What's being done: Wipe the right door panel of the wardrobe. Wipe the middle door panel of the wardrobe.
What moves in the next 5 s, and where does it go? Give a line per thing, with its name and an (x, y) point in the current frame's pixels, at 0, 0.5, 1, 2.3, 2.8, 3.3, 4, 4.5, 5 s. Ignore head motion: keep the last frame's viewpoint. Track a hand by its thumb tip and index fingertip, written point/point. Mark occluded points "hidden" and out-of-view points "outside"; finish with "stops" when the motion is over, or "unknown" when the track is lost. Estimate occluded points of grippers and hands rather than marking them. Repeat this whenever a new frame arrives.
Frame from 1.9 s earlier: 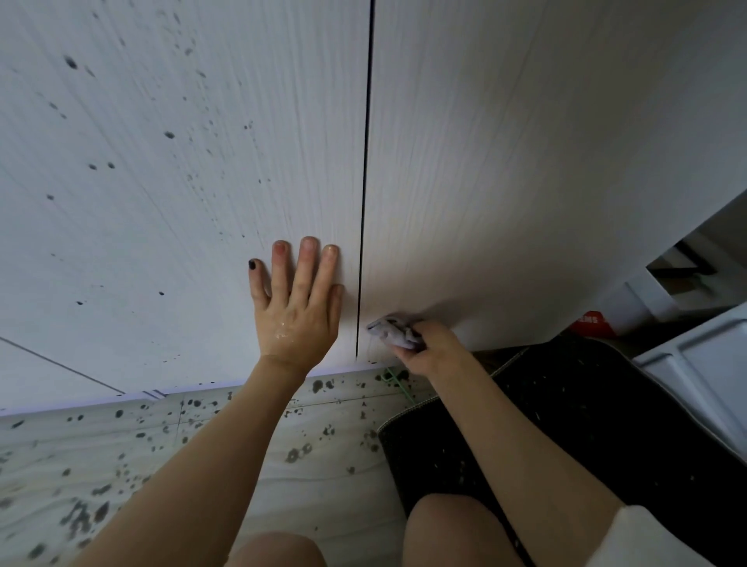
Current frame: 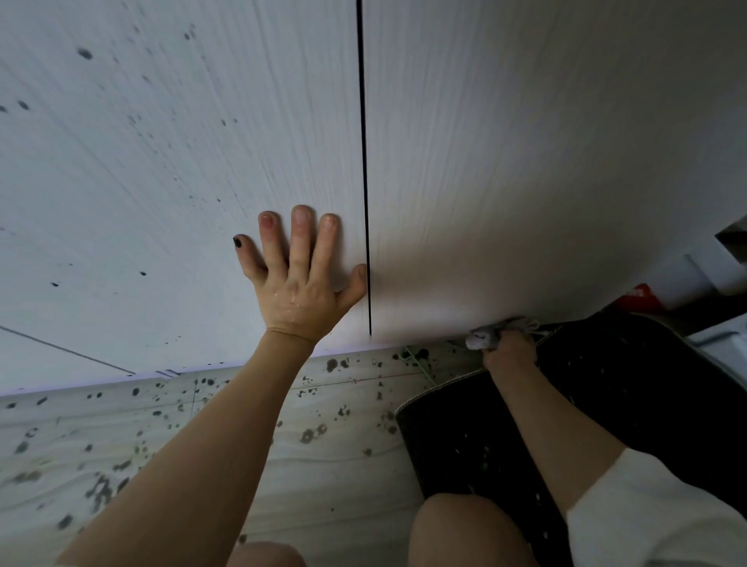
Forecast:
gray-purple cleaning cloth: hidden (390, 347) (478, 301) (432, 234) (443, 283) (449, 313) (530, 133) hidden hidden
left hand: (359, 255)/(325, 209) (361, 256)/(327, 210) (358, 262)/(326, 207) (299, 259)/(310, 179) (285, 270)/(302, 201) (286, 271)/(300, 201) (262, 245)/(275, 134) unknown

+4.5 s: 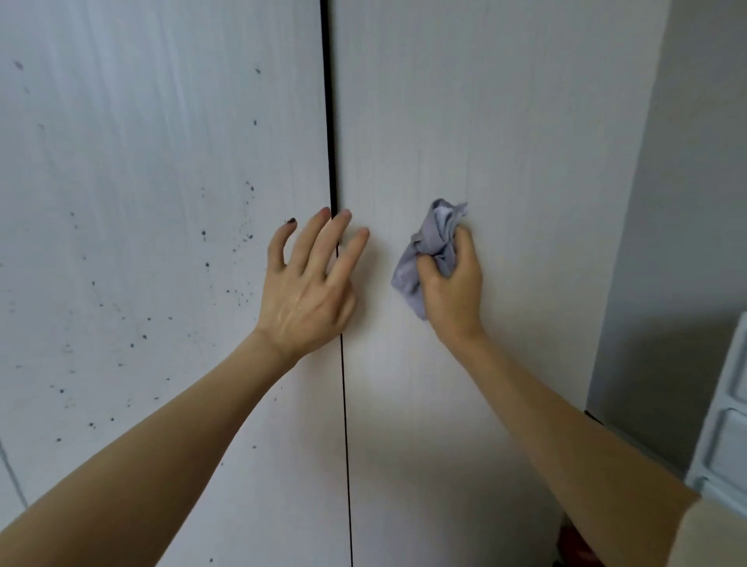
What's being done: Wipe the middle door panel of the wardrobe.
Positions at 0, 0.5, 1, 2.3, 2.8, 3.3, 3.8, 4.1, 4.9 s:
gray-purple cleaning cloth: (428, 251) outside outside hidden outside hidden hidden hidden hidden
left hand: (333, 271)/(349, 228) outside outside unknown
right hand: (418, 253)/(424, 233) outside outside unknown

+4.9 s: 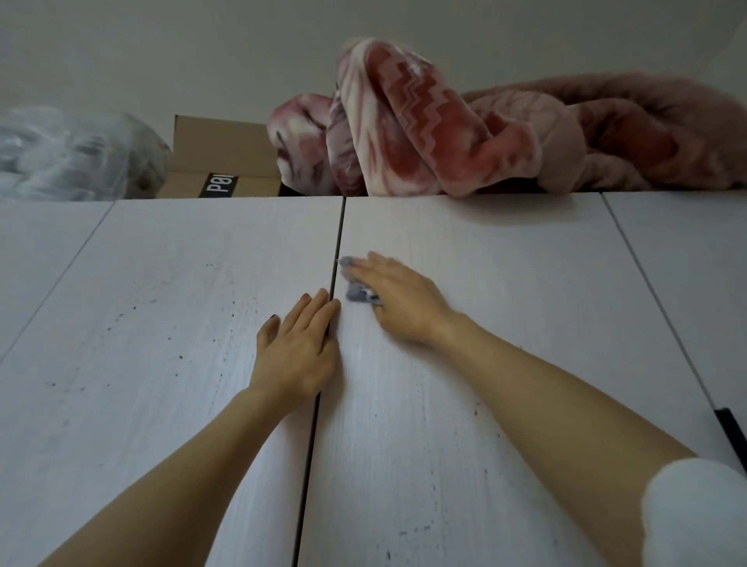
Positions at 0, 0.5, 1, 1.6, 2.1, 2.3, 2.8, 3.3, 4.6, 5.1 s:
gray-purple cleaning cloth: (360, 284) (370, 323) (338, 353) (402, 374) (515, 334) (514, 377) (525, 385) (534, 422) (438, 312) (379, 335)
left hand: (327, 322)/(332, 285) (328, 347)/(330, 310) (313, 364)/(302, 332) (358, 384)/(341, 350) (432, 392)/(404, 345) (458, 389)/(427, 342) (521, 390)/(472, 320) (497, 373)/(485, 367) (328, 440)/(321, 378) (307, 442)/(313, 387)
right hand: (378, 288)/(345, 250) (389, 328)/(351, 289) (351, 360)/(315, 325) (429, 393)/(390, 359) (519, 356)/(508, 306) (544, 407)/(507, 358) (523, 375)/(501, 367) (546, 408)/(516, 394) (450, 337)/(437, 289) (397, 355)/(376, 309)

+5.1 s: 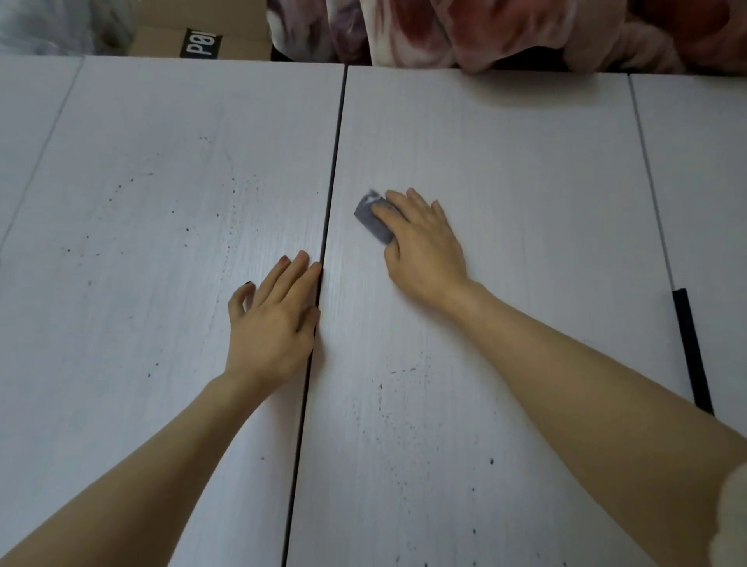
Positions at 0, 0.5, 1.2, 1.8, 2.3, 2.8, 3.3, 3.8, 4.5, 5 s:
gray-purple cleaning cloth: (378, 217) (389, 359) (621, 339) (583, 362) (517, 391) (442, 367) (365, 421) outside outside outside
left hand: (311, 306)/(315, 262) (315, 330)/(309, 292) (408, 405)/(398, 354) (463, 421)/(441, 365) (369, 491)/(354, 420) (300, 502)/(290, 431) (278, 491)/(284, 427) (273, 480)/(280, 429) outside/(263, 519) outside/(261, 522)
right hand: (395, 237)/(377, 193) (425, 379)/(389, 350) (627, 377)/(634, 324) (609, 405)/(580, 350) (547, 434)/(515, 381) (470, 407)/(442, 358) (402, 436)/(359, 406) outside outside outside

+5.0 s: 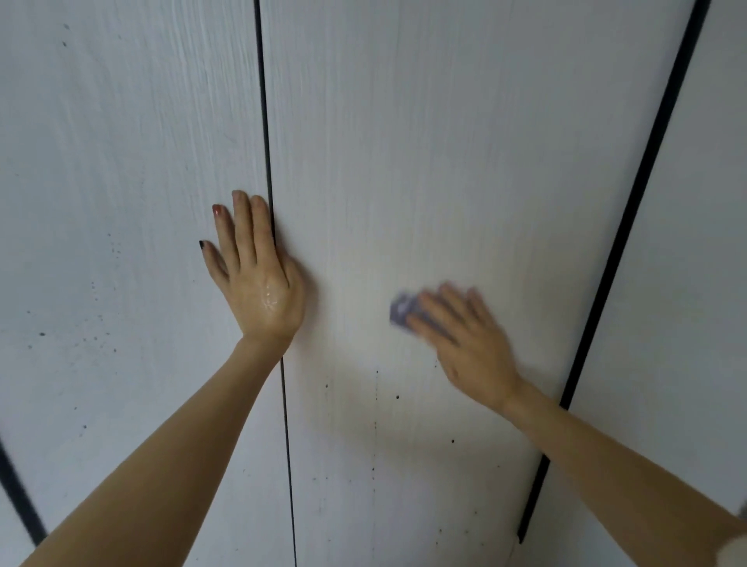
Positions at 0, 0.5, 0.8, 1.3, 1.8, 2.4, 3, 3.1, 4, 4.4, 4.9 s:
gray-purple cleaning cloth: (417, 312) (530, 223) (478, 347) (454, 357) (405, 319) (343, 317) (336, 402) (362, 370) (445, 517) (494, 447) (457, 526)
left hand: (267, 252)/(249, 198) (375, 291)/(372, 241) (395, 308)/(390, 261) (379, 312)/(375, 264) (293, 364)/(280, 317) (268, 389)/(271, 349) (276, 422)/(268, 387) (297, 425)/(289, 388) (405, 484)/(418, 457) (404, 504)/(409, 471) (398, 533)/(402, 497)
right hand: (446, 329)/(412, 301) (547, 259)/(534, 210) (525, 342)/(474, 329) (484, 364)/(441, 345) (426, 335)/(401, 305) (375, 335)/(349, 301) (366, 405)/(334, 387) (391, 383)/(363, 357) (470, 523)/(437, 511) (512, 465)/(500, 442) (479, 534)/(455, 522)

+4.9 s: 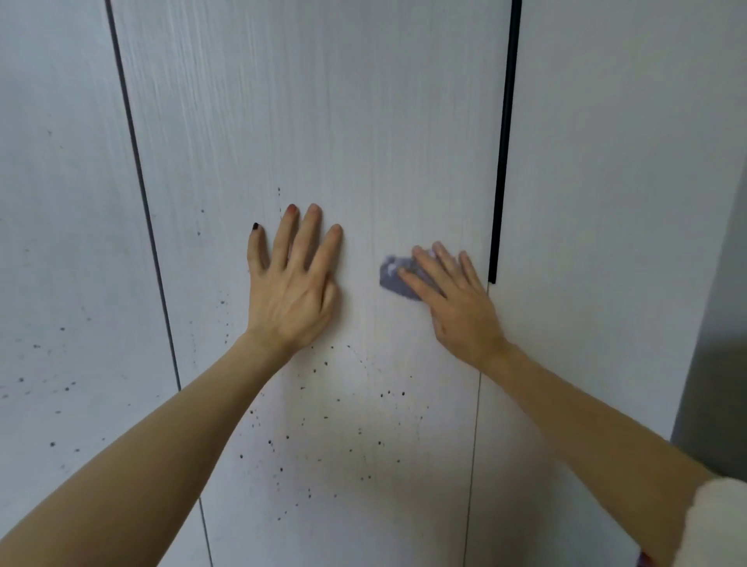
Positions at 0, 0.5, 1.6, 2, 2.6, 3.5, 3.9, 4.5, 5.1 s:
gray-purple cleaning cloth: (409, 277) (332, 332) (214, 300) (194, 220) (219, 406) (331, 337) (385, 361) (417, 454) (409, 532)
left hand: (323, 271)/(326, 228) (259, 296)/(257, 247) (138, 271)/(136, 225) (142, 330)/(152, 287) (142, 334)/(126, 292) (192, 393)/(165, 344) (302, 403)/(300, 352) (353, 433)/(342, 389) (326, 476)/(324, 433)
right hand: (440, 294)/(403, 255) (361, 340)/(319, 313) (241, 317)/(178, 284) (229, 245)/(184, 193) (254, 407)/(204, 395) (350, 364)/(325, 327) (416, 360)/(381, 345) (441, 448)/(407, 444) (431, 542)/(397, 526)

